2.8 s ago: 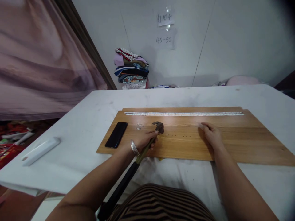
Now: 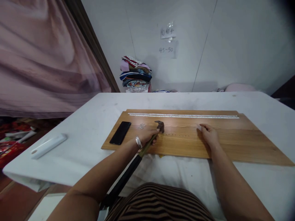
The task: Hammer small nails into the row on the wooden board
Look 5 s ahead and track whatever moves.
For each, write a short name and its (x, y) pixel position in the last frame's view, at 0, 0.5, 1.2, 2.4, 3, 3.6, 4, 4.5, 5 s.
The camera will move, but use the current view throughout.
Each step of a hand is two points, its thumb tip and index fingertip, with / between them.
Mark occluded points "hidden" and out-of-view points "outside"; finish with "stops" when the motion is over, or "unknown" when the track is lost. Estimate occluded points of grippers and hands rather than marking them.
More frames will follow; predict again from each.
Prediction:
claw hammer with black grip: (138, 157) (138, 157) (138, 153) (191, 166) (186, 169) (184, 172) stops
small metal nail: (199, 125) (199, 125) (197, 123) (158, 136) hidden hidden hidden hidden hidden
left hand: (147, 130)/(146, 135) (147, 130)/(146, 135) (146, 125)/(147, 129) (142, 139)/(144, 139) (141, 142)/(142, 143) (142, 137)/(143, 138) (142, 138)/(144, 139) (142, 137)/(145, 135) (142, 136)/(145, 132)
right hand: (187, 128)/(185, 127) (187, 128)/(184, 126) (186, 128)/(183, 125) (161, 143)/(157, 140) (156, 149)/(154, 143) stops

